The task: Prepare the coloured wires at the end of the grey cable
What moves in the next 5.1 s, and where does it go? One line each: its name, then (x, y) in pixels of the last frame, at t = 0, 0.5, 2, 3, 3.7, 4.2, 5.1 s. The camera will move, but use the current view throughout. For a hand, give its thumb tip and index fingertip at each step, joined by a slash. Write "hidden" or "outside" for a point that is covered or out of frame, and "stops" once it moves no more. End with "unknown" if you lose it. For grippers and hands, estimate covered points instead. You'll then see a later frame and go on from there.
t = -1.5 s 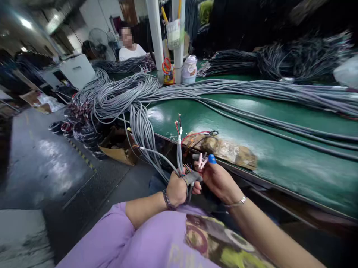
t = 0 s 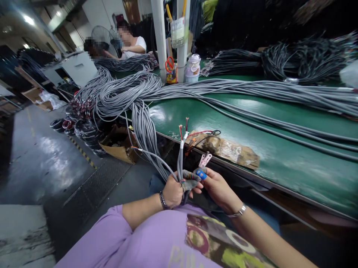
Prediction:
bunch of grey cables with coloured wire ends: (181, 170) (183, 165) (170, 164) (182, 180) (175, 183) (177, 192) (175, 198)
left hand: (199, 180)/(197, 179) (204, 176)/(201, 173) (189, 175)/(189, 168) (202, 189)/(201, 188) (190, 186)/(194, 180) (189, 200)/(188, 204) (173, 202)/(178, 194)
right hand: (198, 172)/(200, 178) (208, 153)/(199, 161) (220, 239)/(210, 223) (208, 207)/(200, 203) (218, 180)/(215, 175) (189, 186)/(191, 182) (210, 182)/(199, 182)

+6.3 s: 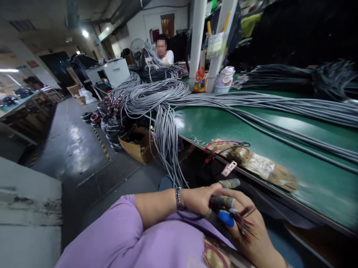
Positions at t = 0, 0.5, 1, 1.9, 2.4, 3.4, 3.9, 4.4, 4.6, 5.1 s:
bunch of grey cables with coloured wire ends: (219, 208) (199, 183) (207, 186) (198, 177) (201, 182) (202, 184) (201, 180) (209, 174) (210, 174) (209, 179)
left hand: (231, 232)/(242, 200) (215, 183)/(212, 193) (226, 196)/(216, 193) (212, 178)/(209, 186) (216, 184)/(209, 194) (219, 188)/(208, 196) (217, 184)/(208, 188) (224, 178)/(216, 182) (225, 179)/(217, 183) (226, 183)/(216, 187)
right hand: (219, 211)/(212, 201) (219, 192)/(215, 182) (220, 187)/(223, 195) (219, 186)/(220, 194) (216, 182)/(216, 186) (217, 183)/(216, 188) (237, 173)/(232, 177) (241, 163)/(224, 172) (238, 161)/(222, 167) (242, 164)/(226, 167)

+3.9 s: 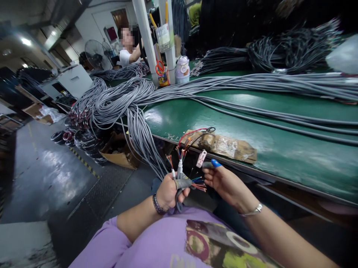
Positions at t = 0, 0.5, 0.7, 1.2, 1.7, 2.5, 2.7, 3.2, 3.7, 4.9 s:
bunch of grey cables with coloured wire ends: (180, 179) (185, 171) (186, 170) (185, 176) (185, 174) (185, 180) (186, 181) (183, 177) (188, 174) (187, 180)
left hand: (192, 179)/(187, 184) (197, 172)/(193, 176) (199, 172)/(195, 176) (199, 177)/(193, 182) (198, 173)/(194, 177) (198, 178)/(194, 184) (199, 181)/(196, 186) (195, 175)/(191, 182) (203, 171)/(199, 178) (199, 180)/(195, 186)
right hand: (209, 161)/(206, 166) (208, 152)/(198, 163) (206, 150)/(195, 159) (209, 152)/(198, 158) (205, 151)/(195, 158) (197, 175)/(194, 177) (194, 176)/(195, 178) (208, 157)/(199, 164) (203, 151)/(195, 159) (194, 174)/(196, 178)

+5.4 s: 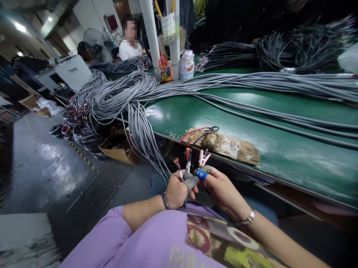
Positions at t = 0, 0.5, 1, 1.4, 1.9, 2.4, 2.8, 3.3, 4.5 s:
left hand: (201, 176)/(195, 183) (198, 175)/(193, 182) (204, 170)/(198, 177) (205, 170)/(199, 177) (198, 175)/(194, 181) (194, 172)/(190, 179) (201, 171)/(195, 177) (205, 171)/(199, 178) (198, 168)/(195, 176)
right hand: (197, 172)/(200, 176) (209, 158)/(204, 163) (212, 150)/(196, 159) (212, 148)/(200, 160) (200, 174)/(201, 177) (196, 173)/(199, 177) (211, 154)/(202, 164) (211, 148)/(200, 158) (210, 150)/(200, 157)

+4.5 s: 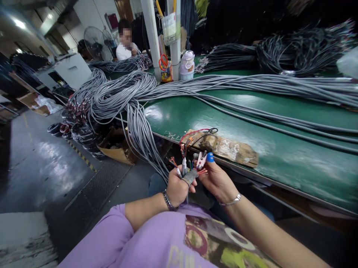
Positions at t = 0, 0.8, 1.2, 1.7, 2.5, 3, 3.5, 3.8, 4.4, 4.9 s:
bunch of grey cables with coloured wire ends: (185, 173) (188, 184) (181, 177) (181, 179) (175, 174) (186, 173) (187, 173) (184, 176) (188, 175) (187, 180)
left hand: (196, 169)/(193, 177) (207, 189)/(198, 190) (193, 174)/(190, 181) (194, 177)/(192, 182) (188, 170)/(185, 177) (200, 173)/(196, 178) (202, 174)/(197, 178) (198, 174)/(193, 181) (201, 172)/(197, 177) (202, 181)/(196, 187)
right hand: (209, 152)/(198, 159) (196, 180)/(197, 183) (198, 179)/(197, 177) (193, 176)/(198, 181) (200, 175)/(201, 181) (206, 154)/(199, 161) (210, 152)/(200, 161) (204, 155)/(198, 160) (206, 149)/(199, 157) (198, 176)/(197, 178)

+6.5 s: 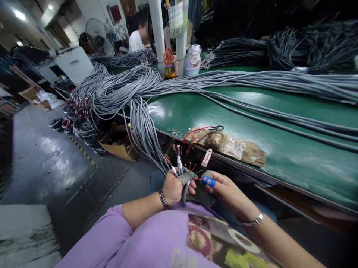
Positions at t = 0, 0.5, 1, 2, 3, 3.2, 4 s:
bunch of grey cables with coloured wire ends: (181, 173) (191, 171) (192, 173) (189, 172) (189, 174) (193, 174) (187, 176)
left hand: (193, 171)/(191, 177) (208, 171)/(205, 178) (207, 172)/(204, 178) (204, 170)/(199, 175) (203, 173)/(199, 177) (207, 172)/(203, 176) (199, 174)/(195, 180)
right hand: (205, 176)/(207, 183) (213, 153)/(206, 164) (215, 150)/(202, 158) unknown

